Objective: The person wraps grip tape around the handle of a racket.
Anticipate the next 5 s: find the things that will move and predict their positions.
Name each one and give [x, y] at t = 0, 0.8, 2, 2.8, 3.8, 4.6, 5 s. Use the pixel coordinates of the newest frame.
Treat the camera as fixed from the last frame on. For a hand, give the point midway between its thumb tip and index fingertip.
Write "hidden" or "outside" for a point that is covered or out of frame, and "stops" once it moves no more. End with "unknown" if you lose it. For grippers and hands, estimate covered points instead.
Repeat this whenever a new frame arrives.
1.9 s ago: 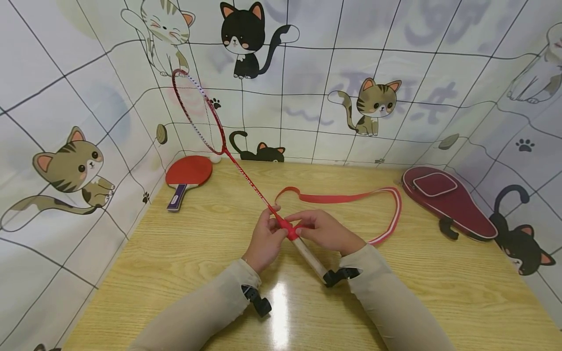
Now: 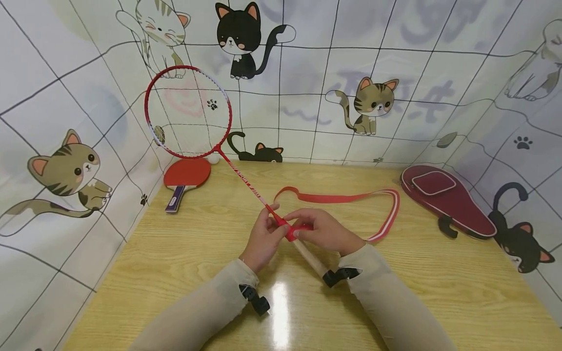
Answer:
red badminton racket: [237, 172] [235, 172] [228, 179] [238, 173] stops
red grip tape: [393, 192] [394, 194] [392, 196] [391, 197] [391, 198] [390, 201] [388, 203]

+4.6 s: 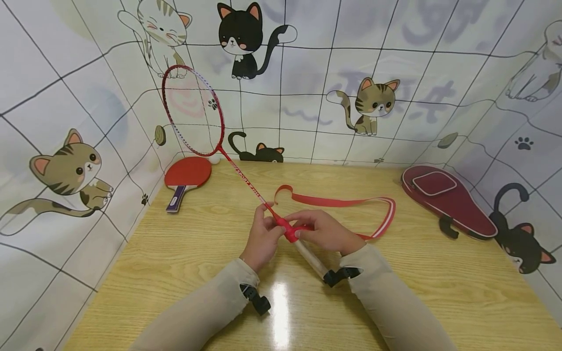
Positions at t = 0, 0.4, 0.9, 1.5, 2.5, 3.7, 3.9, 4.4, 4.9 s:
red grip tape: [391, 201] [390, 203] [388, 204] [386, 204] [384, 207] [381, 209] [379, 209] [377, 211] [376, 213]

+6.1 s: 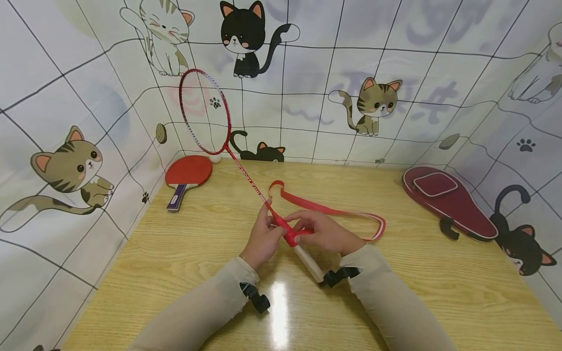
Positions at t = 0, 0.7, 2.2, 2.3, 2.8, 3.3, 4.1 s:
red grip tape: [372, 215] [371, 217] [364, 219] [364, 219] [361, 220] [359, 221] [357, 222]

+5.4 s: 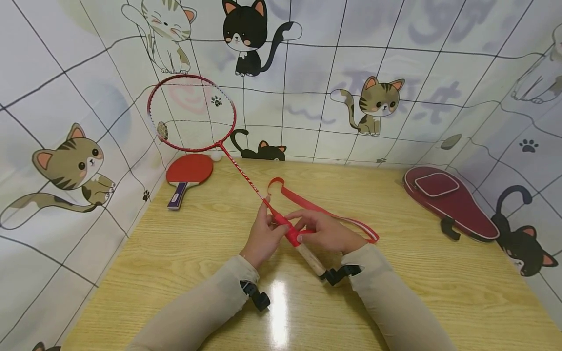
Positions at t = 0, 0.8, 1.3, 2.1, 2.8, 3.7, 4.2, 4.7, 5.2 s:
red grip tape: [354, 221] [351, 221] [347, 221] [345, 220] [343, 218] [339, 217] [339, 213] [338, 207] [337, 204]

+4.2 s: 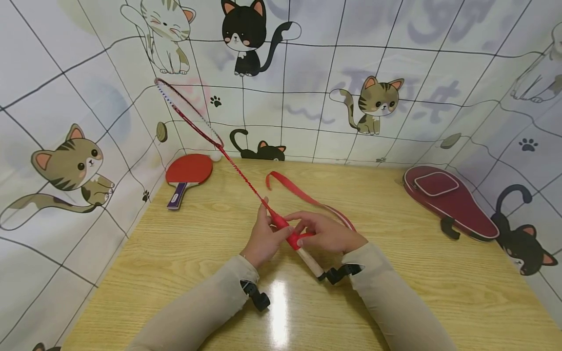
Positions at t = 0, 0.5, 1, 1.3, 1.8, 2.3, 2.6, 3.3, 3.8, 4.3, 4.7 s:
red grip tape: [338, 213] [337, 207] stops

